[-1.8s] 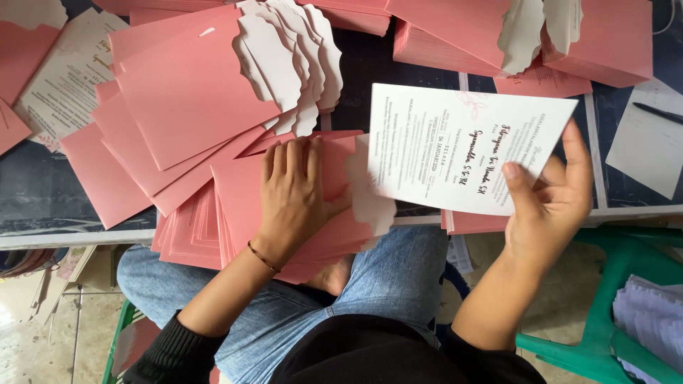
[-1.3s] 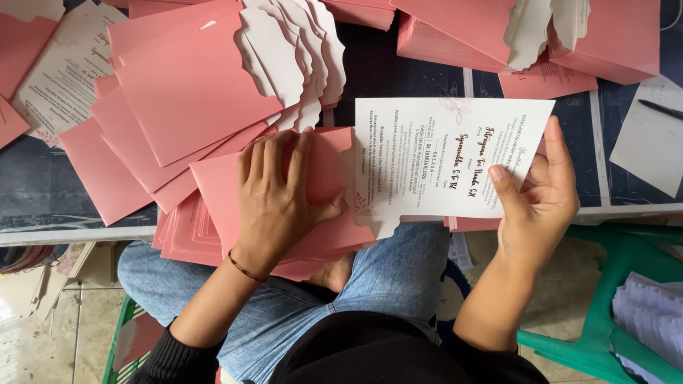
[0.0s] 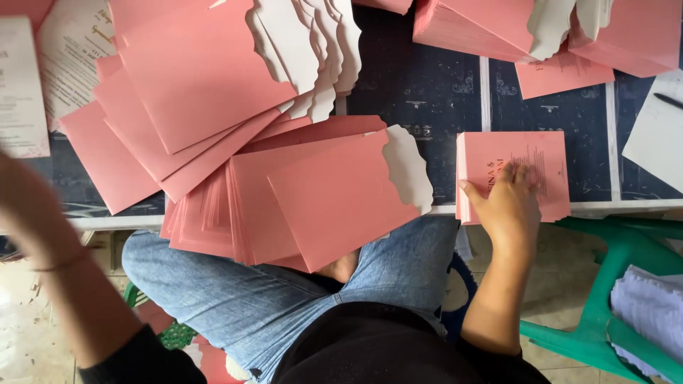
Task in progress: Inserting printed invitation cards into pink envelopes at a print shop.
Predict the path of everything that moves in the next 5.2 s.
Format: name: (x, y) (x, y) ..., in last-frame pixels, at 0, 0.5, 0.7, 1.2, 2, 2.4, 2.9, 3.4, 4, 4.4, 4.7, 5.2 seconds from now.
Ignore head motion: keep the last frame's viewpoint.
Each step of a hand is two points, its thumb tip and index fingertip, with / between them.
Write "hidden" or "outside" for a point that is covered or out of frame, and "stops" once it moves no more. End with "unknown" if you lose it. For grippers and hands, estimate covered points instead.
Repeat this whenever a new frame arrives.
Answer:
pink envelope with white flap: (347, 197) (336, 191) (331, 189) (336, 185) (300, 192) (301, 195) (281, 197) (290, 201) (317, 147) (303, 153) (306, 147) (308, 143)
pink-backed printed invitation card: (516, 176) (510, 159) (501, 163) (528, 130) (487, 183) (439, 202) (400, 205) (377, 232) (469, 187) hidden hidden hidden
right hand: (464, 184)/(511, 165) (518, 180)/(528, 154) (535, 177)/(576, 139) (544, 158)/(622, 117) (521, 184)/(589, 135) (464, 183)/(519, 129) (443, 184)/(487, 137) (398, 199)/(425, 157) (358, 212)/(414, 142) (465, 170)/(480, 135) (486, 164)/(500, 143) (483, 165)/(494, 145)

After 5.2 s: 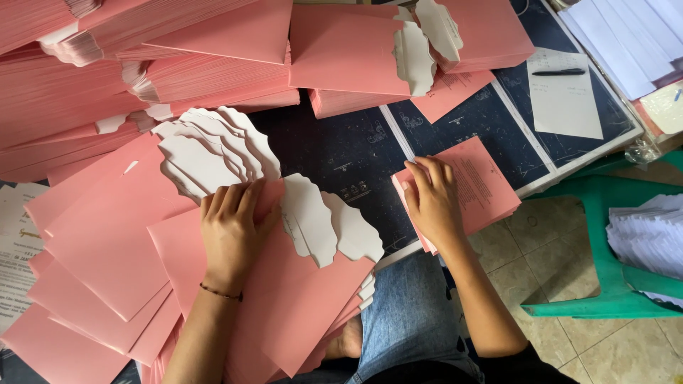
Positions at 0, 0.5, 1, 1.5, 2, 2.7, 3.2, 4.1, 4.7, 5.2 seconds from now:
right hand: (404, 184)/(404, 164) (405, 182)/(406, 163) (403, 183)/(403, 164) (610, 311)/(552, 274) (434, 224)/(453, 198) (431, 218)/(444, 198) stops

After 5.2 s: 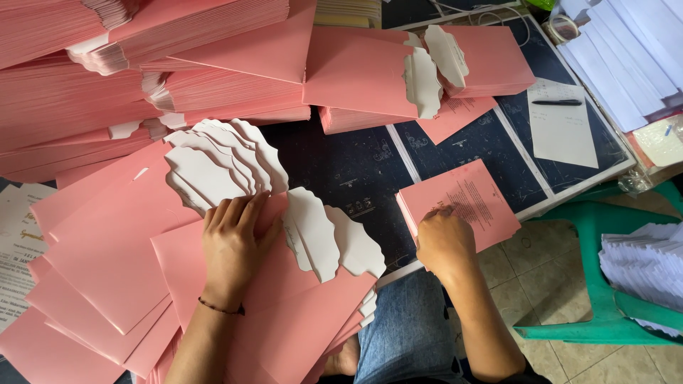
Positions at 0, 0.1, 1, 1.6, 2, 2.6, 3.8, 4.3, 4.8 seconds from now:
pink envelope with white flap: (244, 256) (244, 256) (242, 255) (241, 255) (241, 254) (234, 255) (63, 268) (63, 268) (67, 218)
pink envelope with white flap: (307, 309) (307, 309) (307, 309) (307, 309) (307, 309) (307, 309) (274, 293) (288, 286) (288, 286)
left hand: (280, 213)/(267, 195) (280, 213)/(266, 195) (278, 213)/(265, 194) (278, 210)/(265, 192) (279, 210)/(265, 192) (268, 209)/(250, 191) (306, 257)/(257, 223) (116, 301)/(54, 304) (159, 277)/(104, 267)
right hand: (425, 234)/(440, 215) (425, 235)/(440, 215) (419, 237)/(438, 218) (418, 234)/(438, 212) (419, 233)/(438, 213) (419, 230)/(433, 219) (404, 231)/(421, 205) (452, 211)/(470, 149) (464, 172)/(468, 144)

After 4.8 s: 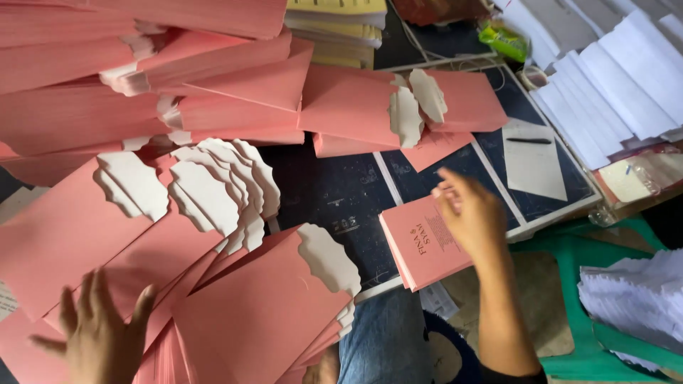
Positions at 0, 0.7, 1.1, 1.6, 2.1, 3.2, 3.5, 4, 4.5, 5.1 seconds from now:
left hand: (150, 296)/(96, 285) (144, 281)/(104, 274) (146, 279)/(106, 270) stops
right hand: (443, 201)/(445, 176) (417, 199)/(424, 172) (449, 190)/(453, 168) (431, 218)/(436, 206) (402, 250)/(423, 246) (423, 244)/(422, 214) (446, 235)/(444, 195) (453, 229)/(450, 196) (448, 235)/(452, 185) (462, 232)/(476, 182)

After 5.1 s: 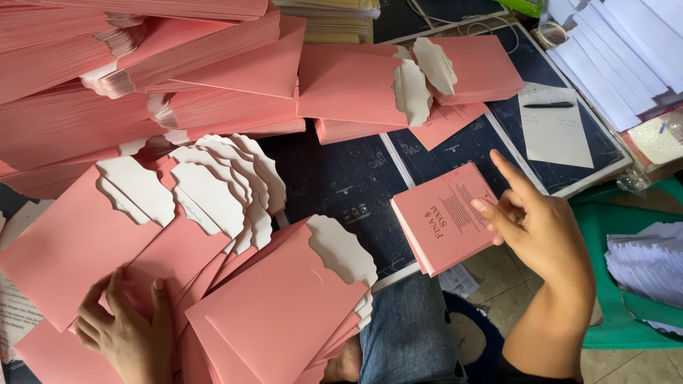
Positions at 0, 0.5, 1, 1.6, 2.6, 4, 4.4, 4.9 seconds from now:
pink envelope with white flap: (291, 298) (291, 298) (291, 298) (291, 298) (291, 298) (291, 298) (271, 298) (228, 336)
pink-backed printed invitation card: hidden hidden hidden hidden hidden (405, 202) (391, 208) (381, 244)
left hand: (159, 281)/(120, 275) (157, 282)/(117, 276) (154, 283)/(114, 276) (154, 286)/(115, 278) (148, 284)/(110, 279) (328, 262)/(268, 243) (305, 258)/(270, 247) (280, 274)/(251, 253)
right hand: (477, 214)/(491, 159) (469, 221)/(477, 169) (469, 224)/(474, 171) (481, 240)/(474, 199) (425, 240)/(426, 219) (443, 205)/(459, 171) (426, 208)/(444, 170) (416, 241)/(435, 193)

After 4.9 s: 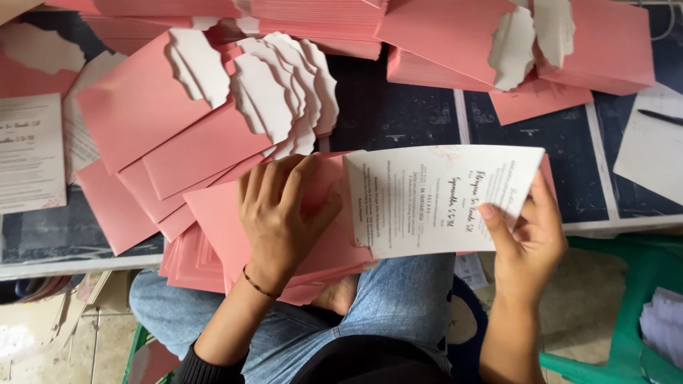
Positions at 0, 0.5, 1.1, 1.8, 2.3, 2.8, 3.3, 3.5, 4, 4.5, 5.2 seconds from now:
pink envelope with white flap: (283, 222) (264, 234) (254, 235) (248, 235) (235, 237) (241, 234) (270, 226) (284, 229) (248, 176) (199, 118) (192, 116)
pink-backed printed invitation card: hidden hidden (490, 166) (396, 137) (354, 179) (368, 185) (353, 206) (361, 214) hidden hidden hidden
pink-backed printed invitation card: (443, 201) (442, 207) (409, 193) (424, 190) (507, 191) (508, 200) (508, 200) (508, 200) (508, 200) (504, 205) (433, 162)
left hand: (333, 189)/(316, 157) (333, 191)/(319, 166) (312, 185)/(296, 164) (299, 188)/(283, 161) (282, 185)/(264, 160) (285, 183)/(268, 165) (322, 187)/(305, 161) (353, 195)/(337, 167) (266, 129)/(251, 106) (256, 112)/(232, 82) (339, 202)/(320, 164)
right hand: (482, 211)/(531, 168) (482, 216)/(530, 170) (453, 201)/(493, 173) (505, 191)/(530, 181) (568, 190)/(590, 166) (433, 186)/(450, 139) (368, 228)/(376, 189) (358, 236)/(360, 204) (422, 207)/(452, 173) (451, 217)/(476, 195) (479, 187)/(508, 148)

